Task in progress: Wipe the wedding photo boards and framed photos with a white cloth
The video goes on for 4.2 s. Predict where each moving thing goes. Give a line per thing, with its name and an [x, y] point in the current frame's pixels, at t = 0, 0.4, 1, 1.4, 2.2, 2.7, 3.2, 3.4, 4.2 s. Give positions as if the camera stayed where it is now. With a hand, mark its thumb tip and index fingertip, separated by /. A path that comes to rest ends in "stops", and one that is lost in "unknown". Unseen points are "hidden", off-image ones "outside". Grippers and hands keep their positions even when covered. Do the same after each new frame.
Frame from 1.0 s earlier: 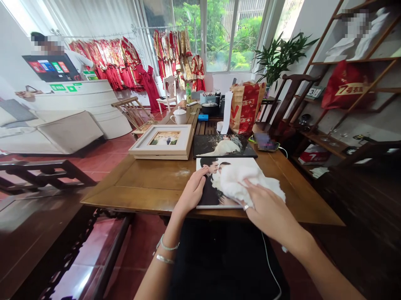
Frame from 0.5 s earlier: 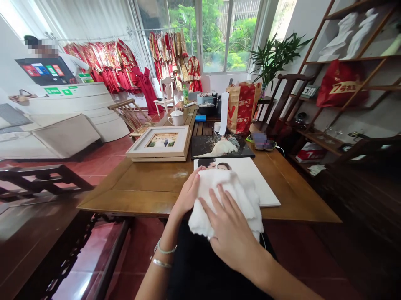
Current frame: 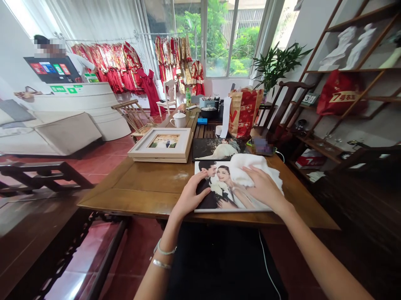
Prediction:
white cloth: [254, 173] [207, 162] [261, 176] [264, 197] [255, 204] [242, 175] [259, 192] [258, 179] [263, 189]
left hand: [209, 189]/[210, 174] [209, 189]/[209, 175] [209, 188]/[212, 175] [208, 188]/[213, 176] [209, 189]/[213, 175] [209, 189]/[212, 175] [208, 189]/[212, 176] [207, 187]/[211, 175] [202, 184]/[210, 175]
right hand: [246, 186]/[239, 171] [204, 172]/[196, 165] [263, 195]/[245, 175] [264, 214]/[249, 194] [262, 227]/[233, 202] [237, 192]/[224, 171] [263, 213]/[238, 188] [244, 189]/[240, 171] [250, 201]/[242, 181]

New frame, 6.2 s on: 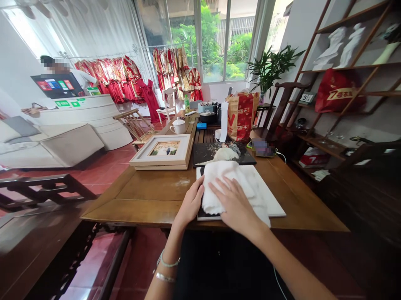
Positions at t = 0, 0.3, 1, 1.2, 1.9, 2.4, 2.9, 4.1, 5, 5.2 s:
white cloth: [232, 188] [245, 212] [230, 187] [241, 200] [247, 173] [260, 196] [251, 171] [257, 196] [240, 180] [248, 206]
left hand: [204, 186]/[208, 176] [204, 187]/[209, 177] [207, 194]/[207, 175] [206, 192]/[207, 177] [205, 192]/[212, 181] stops
right hand: [228, 208]/[211, 184] [261, 244]/[223, 212] [226, 205]/[213, 183] [253, 227]/[222, 202] [240, 189]/[225, 171] [255, 215]/[235, 193] [242, 184]/[232, 168] [258, 217]/[232, 193] [243, 200]/[220, 180] [260, 235]/[224, 206]

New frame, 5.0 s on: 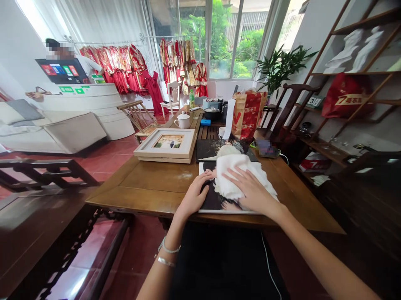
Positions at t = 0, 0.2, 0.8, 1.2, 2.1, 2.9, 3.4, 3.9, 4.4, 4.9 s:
white cloth: [242, 177] [249, 202] [238, 169] [244, 193] [234, 193] [241, 169] [225, 162] [255, 163] [270, 200] [251, 161]
left hand: [207, 187]/[216, 178] [207, 187]/[216, 178] [208, 187]/[216, 178] [207, 186]/[216, 178] [205, 178]/[211, 173] [211, 187]/[215, 177] stops
right hand: [243, 196]/[222, 176] [258, 230]/[225, 200] [235, 183]/[220, 167] [246, 218]/[219, 192] [223, 215]/[210, 187] [229, 174]/[227, 175] [226, 174]/[219, 170] [249, 173]/[239, 160] [272, 222]/[247, 195] [250, 175]/[238, 161]

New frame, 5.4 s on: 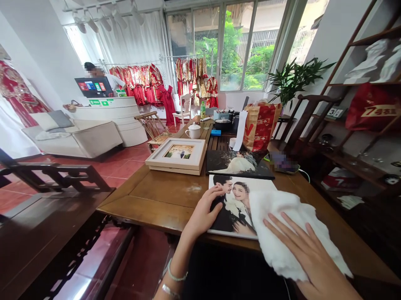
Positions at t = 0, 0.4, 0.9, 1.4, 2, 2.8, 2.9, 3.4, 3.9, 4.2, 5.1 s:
white cloth: [293, 232] [274, 193] [287, 234] [264, 182] [274, 219] [269, 236] [269, 226] [256, 203] [274, 228] [264, 187] [273, 185]
left hand: [221, 204]/[228, 194] [222, 203]/[229, 193] [223, 203]/[229, 194] [224, 203]/[230, 194] [224, 203]/[230, 194] [224, 203]/[229, 194] [224, 203]/[229, 193] [220, 195]/[226, 188] [225, 203]/[228, 192] stops
right hand: [292, 260]/[265, 223] [260, 208]/[250, 188] [293, 265]/[255, 222] [254, 196]/[244, 177] [283, 251]/[247, 213] [280, 276]/[240, 227] [278, 260]/[241, 218] [237, 221]/[231, 192] [291, 262]/[253, 221] [247, 195]/[243, 187] [266, 202]/[254, 183]

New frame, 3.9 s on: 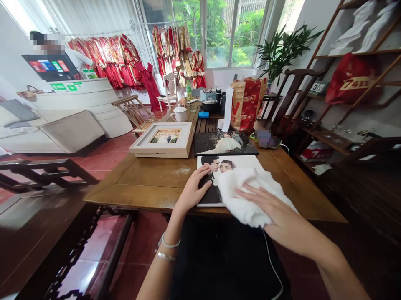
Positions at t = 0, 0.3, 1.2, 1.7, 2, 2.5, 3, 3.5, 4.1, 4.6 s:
white cloth: [253, 195] [247, 162] [255, 160] [265, 196] [254, 157] [264, 192] [259, 163] [253, 197] [247, 173] [257, 193]
right hand: [266, 219]/[235, 192] [232, 171]/[228, 164] [249, 175]/[238, 159] [275, 220]/[247, 195] [249, 172]/[238, 156] [267, 213]/[238, 187] [245, 178]/[237, 159] [260, 219]/[231, 194] [229, 186]/[225, 165] [257, 218]/[230, 189]

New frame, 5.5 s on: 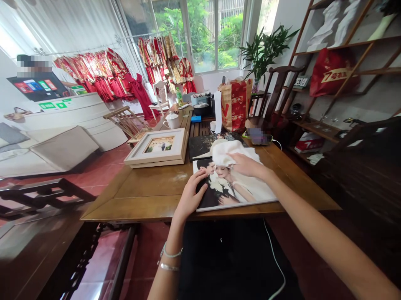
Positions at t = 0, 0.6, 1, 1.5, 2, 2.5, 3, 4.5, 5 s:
white cloth: [233, 154] [259, 176] [260, 174] [246, 151] [271, 202] [247, 152] [262, 194] [238, 162] [241, 190]
right hand: [231, 165]/[222, 157] [265, 198]/[239, 176] [266, 191]/[242, 173] [242, 164]/[231, 150] [291, 232]/[250, 201] [242, 167]/[230, 153] [272, 220]/[237, 194] [231, 178]/[219, 161] [242, 215]/[217, 189]

